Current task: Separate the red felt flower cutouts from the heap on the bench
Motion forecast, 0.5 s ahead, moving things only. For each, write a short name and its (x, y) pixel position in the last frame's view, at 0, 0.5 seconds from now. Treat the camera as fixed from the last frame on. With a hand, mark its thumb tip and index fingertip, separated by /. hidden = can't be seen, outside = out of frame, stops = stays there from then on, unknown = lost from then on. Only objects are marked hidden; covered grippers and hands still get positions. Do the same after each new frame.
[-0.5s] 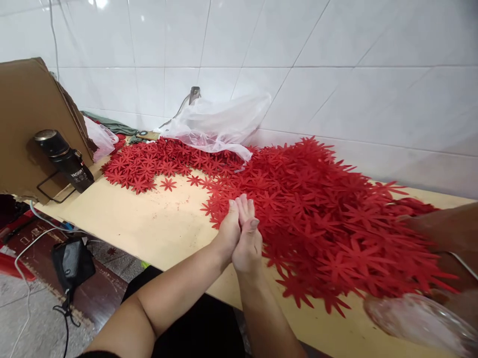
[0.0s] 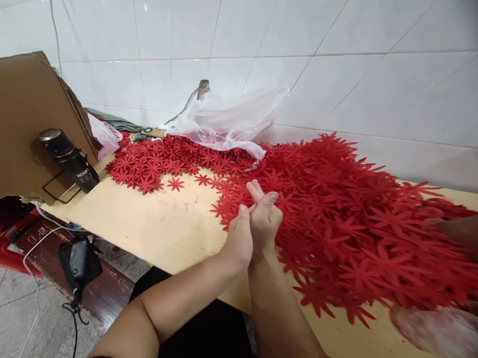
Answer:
right hand: (278, 191)/(245, 183) (286, 202)/(248, 194)

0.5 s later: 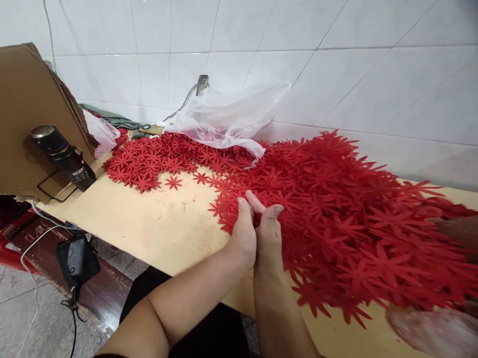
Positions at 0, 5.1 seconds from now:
left hand: (243, 202)/(258, 196) (234, 195)/(251, 189)
right hand: (286, 203)/(246, 193) (238, 187)/(233, 165)

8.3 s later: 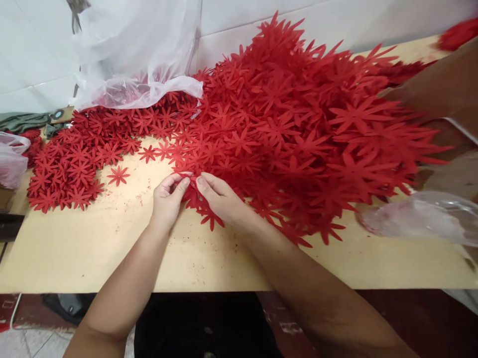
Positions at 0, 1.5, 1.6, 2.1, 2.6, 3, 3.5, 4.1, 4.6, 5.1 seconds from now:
left hand: (192, 178)/(192, 175) (196, 185)/(195, 176) (195, 185)/(196, 178) (188, 184)/(188, 183) (173, 175)/(169, 179) (176, 174)/(165, 169) (193, 180)/(186, 188) (194, 182)/(185, 184) (198, 184)/(189, 186) (195, 183)/(188, 179)
right hand: (190, 181)/(187, 188) (194, 179)/(200, 190) (193, 179)/(201, 192) (191, 190)/(184, 185) (187, 190)/(191, 195) (201, 180)/(200, 177) (192, 184)/(201, 179) (215, 164)/(224, 167) (214, 165)/(218, 165) (215, 167)/(215, 161)

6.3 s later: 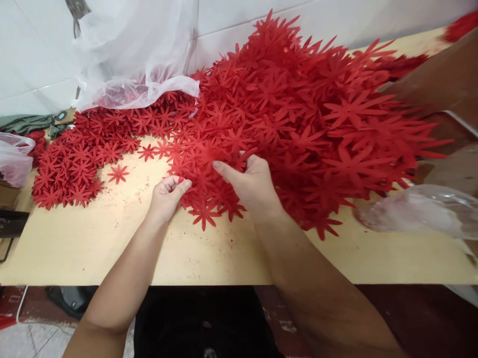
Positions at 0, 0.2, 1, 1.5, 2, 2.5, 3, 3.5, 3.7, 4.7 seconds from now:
stack of red felt flower cutouts: (193, 179) (190, 177) (189, 184) (190, 179) (188, 173) (191, 181) (188, 188) (188, 180) (188, 182) (186, 178)
left hand: (194, 181)/(187, 188) (190, 179)/(185, 174) (196, 186)/(193, 169) (180, 174)/(180, 178) (181, 172)/(178, 183) (196, 184)/(194, 180) (181, 174)/(181, 179) (174, 173)/(174, 168) (197, 188)/(192, 171) (182, 180)/(181, 166)
right hand: (209, 163)/(213, 162) (210, 159)/(214, 165) (194, 172)/(208, 188) (190, 182)/(187, 181) (201, 169)/(208, 175) (196, 169)/(209, 185) (183, 191)/(193, 196) (191, 182)/(195, 184) (192, 178)/(199, 187) (191, 177)/(198, 188)

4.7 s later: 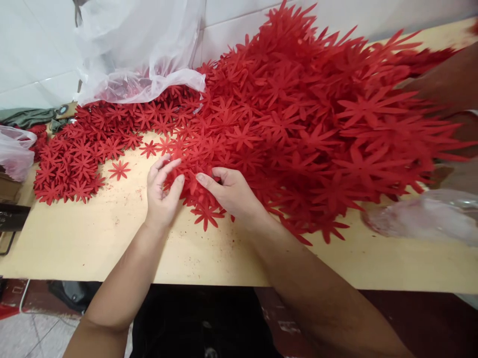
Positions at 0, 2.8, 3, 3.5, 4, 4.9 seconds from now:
left hand: (185, 178)/(184, 163) (178, 176)/(174, 164) (174, 175)/(173, 159) (185, 173)/(185, 179) (179, 182)/(175, 158) (201, 185)/(197, 171)
right hand: (193, 175)/(200, 186) (191, 185)/(198, 184) (193, 177)/(205, 188) (188, 189)/(192, 188) (197, 174)/(201, 179) (198, 177)/(206, 189)

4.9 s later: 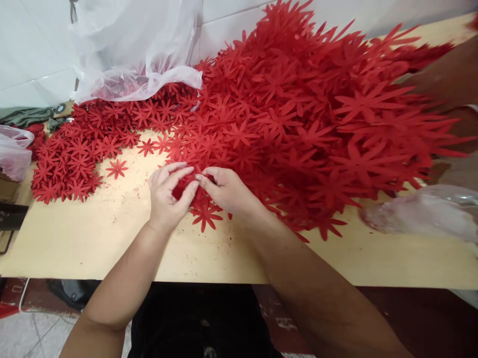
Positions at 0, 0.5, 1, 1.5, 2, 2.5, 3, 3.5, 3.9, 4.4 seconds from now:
stack of red felt flower cutouts: (187, 183) (188, 181) (195, 180) (196, 173) (189, 170) (190, 177) (195, 176) (183, 171) (188, 174) (190, 175)
red felt flower cutout: hidden hidden hidden hidden hidden hidden (210, 165) (248, 137) hidden hidden
left hand: (197, 183)/(194, 169) (194, 183)/(196, 167) (207, 187)/(197, 171) (195, 177)/(188, 169) (192, 176)/(192, 179) (191, 173)/(185, 181) (202, 178)/(189, 175) (186, 170)/(177, 178) (193, 174)/(183, 181) (193, 174)/(185, 179)
right hand: (194, 175)/(203, 187) (193, 176)/(197, 181) (198, 163)/(211, 178) (192, 177)/(194, 169) (199, 173)/(199, 167) (195, 176)/(194, 171) (210, 162)/(210, 163) (251, 143)/(258, 145) (223, 164)/(222, 150) (198, 175)/(198, 167)

